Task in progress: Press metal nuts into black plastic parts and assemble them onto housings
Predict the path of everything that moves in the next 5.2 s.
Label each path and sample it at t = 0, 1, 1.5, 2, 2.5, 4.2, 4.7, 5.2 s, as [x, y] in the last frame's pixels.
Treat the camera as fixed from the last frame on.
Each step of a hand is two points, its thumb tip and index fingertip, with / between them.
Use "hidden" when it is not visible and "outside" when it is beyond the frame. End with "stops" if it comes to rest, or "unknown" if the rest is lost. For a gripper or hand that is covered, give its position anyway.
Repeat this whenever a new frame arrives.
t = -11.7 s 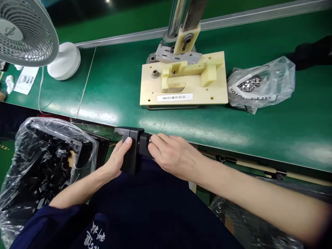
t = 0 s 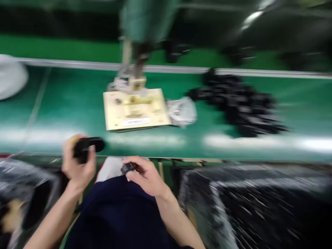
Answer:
curved black ribbed plastic part: [87, 147] [124, 153] [141, 100] [132, 104] [133, 108] stops
left hand: [89, 145]/[77, 135] [120, 186]/[119, 168] [124, 184]/[132, 172] [116, 134]/[120, 121] [115, 116]/[110, 102] unknown
right hand: [125, 175]/[122, 164] [136, 145]/[116, 147] [134, 108]/[136, 93] [129, 114]/[127, 95] [146, 78]/[143, 94] [187, 111]/[178, 112] [187, 111]/[180, 109] [190, 107]/[191, 102]

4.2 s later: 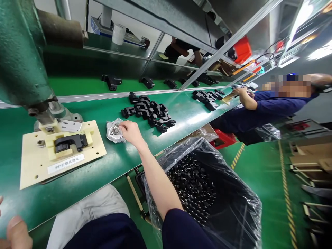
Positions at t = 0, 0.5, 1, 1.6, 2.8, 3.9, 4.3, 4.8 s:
small metal nut: hidden hidden [121, 124] [84, 169] [72, 175] [51, 129] [54, 128] [55, 128]
right hand: [121, 126]/[116, 127] [122, 125]/[116, 125] [119, 124]/[120, 119] [93, 169]/[86, 169] [76, 170]/[75, 174] [53, 126]/[54, 129] [59, 125]/[60, 130] [59, 125]/[62, 128]

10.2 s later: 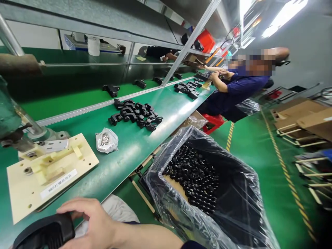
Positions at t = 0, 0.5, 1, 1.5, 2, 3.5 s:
curved black ribbed plastic part: [41, 232] outside outside [62, 224] [62, 224] [69, 201]
small metal nut: hidden hidden [29, 245] [56, 210] [54, 217] hidden
right hand: outside/[55, 209] outside/[32, 225] outside/[50, 224] [65, 239]/[63, 207] [65, 242]/[64, 205] [77, 191]/[66, 207]

